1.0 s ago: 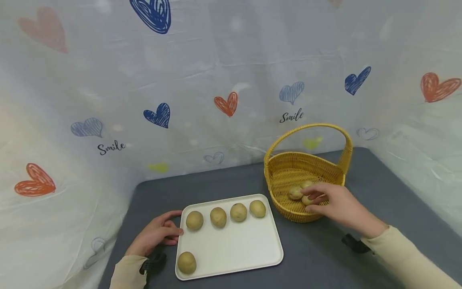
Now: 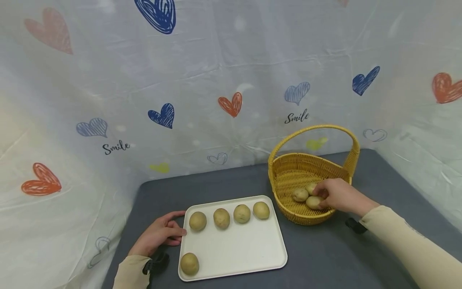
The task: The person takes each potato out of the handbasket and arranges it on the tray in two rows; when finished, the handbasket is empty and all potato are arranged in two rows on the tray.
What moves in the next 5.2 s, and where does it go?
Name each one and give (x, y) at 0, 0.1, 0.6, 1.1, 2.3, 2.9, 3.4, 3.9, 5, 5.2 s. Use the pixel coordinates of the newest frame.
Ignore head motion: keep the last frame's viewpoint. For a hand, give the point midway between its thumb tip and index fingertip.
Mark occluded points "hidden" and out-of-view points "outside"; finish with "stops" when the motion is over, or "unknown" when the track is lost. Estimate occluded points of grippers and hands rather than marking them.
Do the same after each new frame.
yellow-brown potato: (315, 203) (315, 203) (315, 203) (313, 197) (226, 238) (223, 247) stops
right hand: (314, 202) (314, 202) (314, 203) (311, 198) (225, 241) (221, 249) (221, 250) (220, 249) (247, 224) (278, 205)

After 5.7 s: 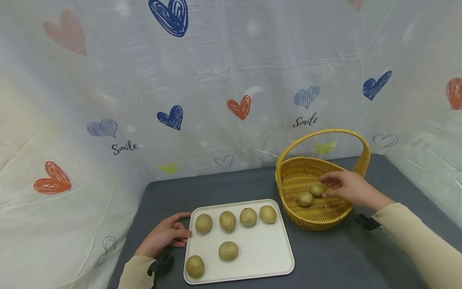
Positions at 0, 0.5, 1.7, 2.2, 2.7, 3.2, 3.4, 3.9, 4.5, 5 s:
yellow-brown potato: (318, 189) (318, 189) (315, 193) (285, 210) (257, 239) (255, 246) stops
right hand: (319, 188) (316, 186) (311, 192) (282, 211) (254, 241) (253, 249) stops

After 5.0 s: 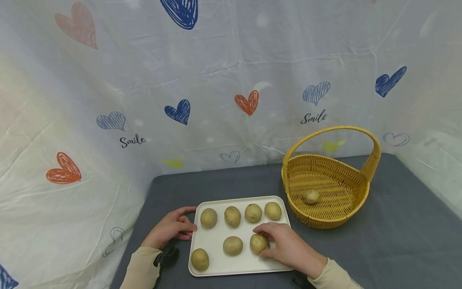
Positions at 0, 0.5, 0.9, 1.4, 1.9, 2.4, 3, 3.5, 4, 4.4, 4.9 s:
yellow-brown potato: (310, 197) (310, 197) (310, 197) (310, 197) (310, 197) (310, 197) (310, 197) (312, 191) (300, 211) (285, 237) (282, 241)
right hand: (255, 245) (255, 245) (257, 239) (291, 213) (305, 184) (308, 190) (309, 197) (307, 193) (296, 213) (282, 238) (279, 245)

